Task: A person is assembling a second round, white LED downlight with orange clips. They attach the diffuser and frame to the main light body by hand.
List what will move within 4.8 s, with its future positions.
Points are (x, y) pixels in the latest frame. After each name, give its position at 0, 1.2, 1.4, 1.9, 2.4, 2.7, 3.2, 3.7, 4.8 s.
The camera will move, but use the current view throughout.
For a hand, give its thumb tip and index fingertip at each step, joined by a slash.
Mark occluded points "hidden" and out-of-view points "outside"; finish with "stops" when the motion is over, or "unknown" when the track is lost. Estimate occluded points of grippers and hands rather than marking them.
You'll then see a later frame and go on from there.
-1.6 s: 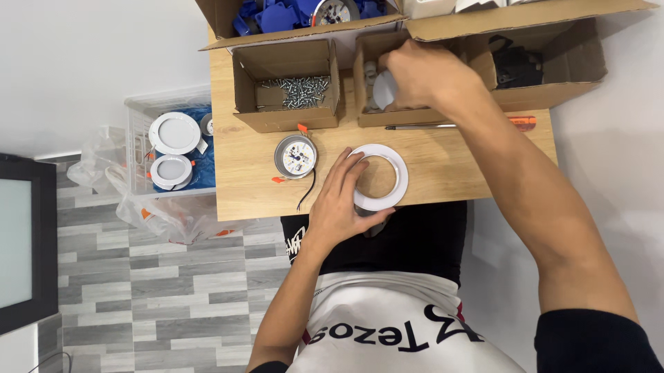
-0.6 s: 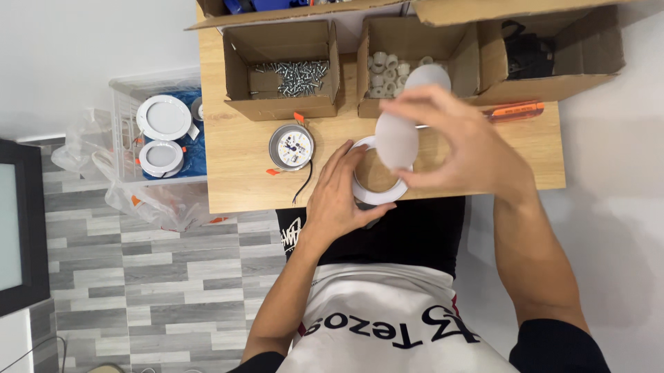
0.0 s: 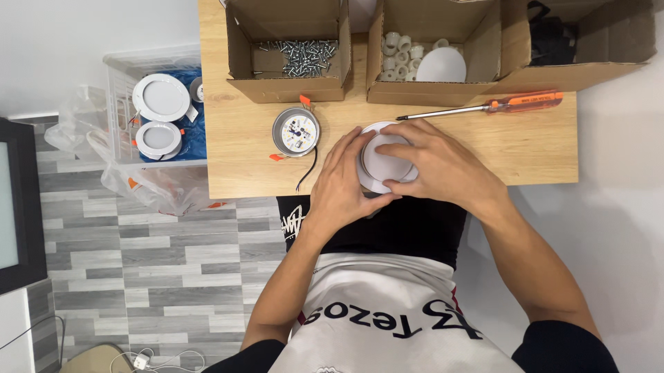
left hand: (396, 202)/(368, 140) (400, 202)/(372, 142) (401, 202)/(375, 146) (399, 202)/(366, 157) (399, 200)/(366, 158) (399, 200)/(366, 157) (400, 201)/(369, 158) (399, 200)/(382, 167) (408, 203)/(410, 167)
right hand: (392, 189)/(381, 158) (399, 177)/(393, 156) (400, 172)/(395, 144) (390, 175)/(404, 128) (390, 176)/(403, 134) (389, 175)/(403, 133) (390, 174)/(405, 132) (440, 130)/(454, 100) (543, 29)/(543, 29)

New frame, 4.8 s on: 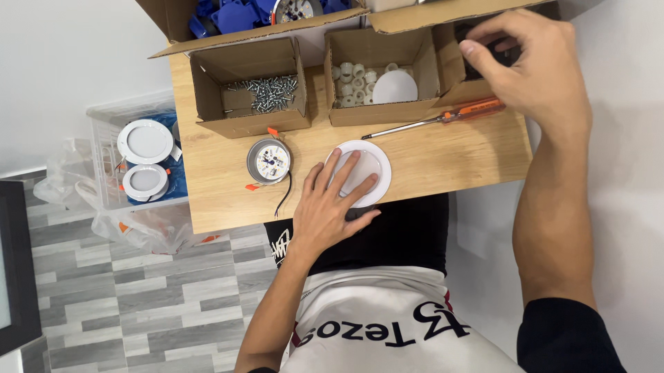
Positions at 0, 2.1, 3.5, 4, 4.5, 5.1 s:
gray LED light body with orange clips: (269, 161) (269, 161) (353, 167) stops
left hand: (382, 215)/(379, 181) (313, 201)/(306, 190) (339, 191)/(325, 158) (348, 184)/(340, 156) (349, 184)/(344, 159) (350, 186)/(344, 161)
right hand: (469, 49)/(470, 48) outside (373, 173)/(380, 151) (376, 166)/(386, 162) (373, 169)/(379, 160) (372, 169)/(376, 159)

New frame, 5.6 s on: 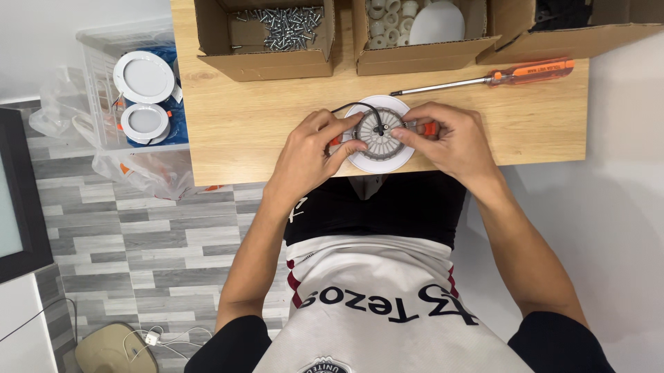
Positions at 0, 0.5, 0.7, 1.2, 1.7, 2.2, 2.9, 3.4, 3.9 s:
white plastic ring frame: (379, 134) (379, 134) (379, 134) (391, 130) (421, 157) (396, 147) (368, 128) (370, 133) (370, 133)
gray LED light body with orange clips: (380, 133) (377, 133) (379, 133) (385, 131) (401, 163) (383, 149) (325, 124) (350, 131) (362, 125)
left hand: (368, 151)/(365, 123) (375, 173)/(390, 114) (373, 171)/(385, 116) (382, 173)/(391, 114) (400, 209)/(411, 137) (382, 192)/(389, 121) (344, 169)/(329, 93) (355, 173)/(357, 100) (368, 167)/(373, 99)
right hand: (396, 135)/(404, 123) (396, 138)/(403, 123) (396, 136)/(405, 118) (400, 138)/(421, 104) (396, 224)/(426, 119) (376, 194)/(413, 110) (361, 185)/(367, 131) (402, 143)/(393, 102) (383, 126)/(386, 96)

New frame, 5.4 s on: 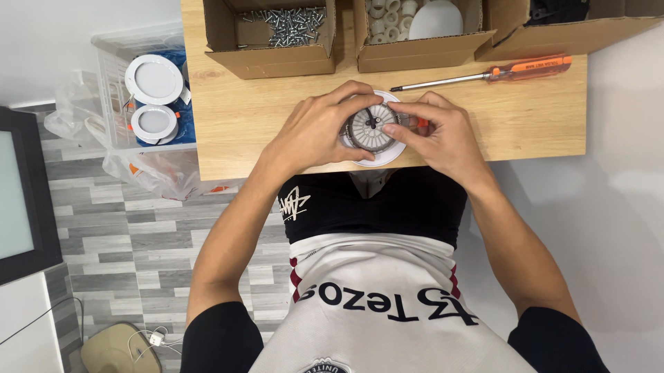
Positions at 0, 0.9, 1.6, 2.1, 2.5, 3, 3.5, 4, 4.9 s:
white plastic ring frame: (373, 128) (373, 128) (373, 128) (373, 128) (373, 128) (383, 132) (416, 168) (413, 185) (405, 221)
gray LED light body with orange clips: (371, 126) (371, 127) (373, 127) (373, 127) (372, 127) (376, 129) (388, 163) (387, 180) (381, 205)
left hand: (372, 168)/(382, 108) (374, 169)/(381, 108) (378, 169)/(384, 109) (378, 170)/(385, 111) (375, 172)/(382, 112) (372, 169)/(386, 112) (396, 206)/(402, 133) (394, 220)/(396, 156) (395, 249)/(391, 176)
right hand: (389, 135)/(392, 109) (387, 134)/(391, 110) (389, 135)/(391, 109) (388, 135)/(391, 110) (388, 135)/(390, 110) (387, 137)/(393, 112) (397, 231)/(420, 109) (392, 241)/(408, 130) (399, 265)/(405, 143)

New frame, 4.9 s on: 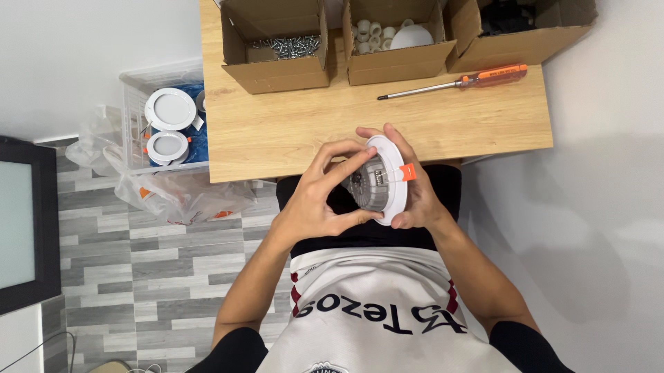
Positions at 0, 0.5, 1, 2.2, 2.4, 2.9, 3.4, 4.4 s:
white plastic ring frame: (388, 180) (386, 172) (380, 165) (218, 128) (130, 127) (147, 147) (142, 146) (159, 136)
frosted white diffuser disc: hidden hidden hidden (216, 128) (128, 127) (145, 146) (141, 145) (159, 136)
gray LED light body with orange clips: (370, 182) (369, 175) (368, 166) (217, 130) (130, 130) (148, 149) (143, 148) (160, 138)
left hand: (385, 222)/(376, 152) (381, 207)/(376, 156) (384, 200)/(366, 152) (202, 163)/(207, 147) (133, 158)/(135, 150) (153, 151)/(157, 152) (153, 148)/(143, 155) (200, 145)/(182, 141)
right hand: (390, 239)/(388, 130) (391, 219)/(377, 130) (400, 211)/(378, 121) (399, 160)/(406, 107) (390, 161)/(400, 114) (390, 158)/(399, 121) (395, 153)/(402, 126) (380, 158)/(394, 128)

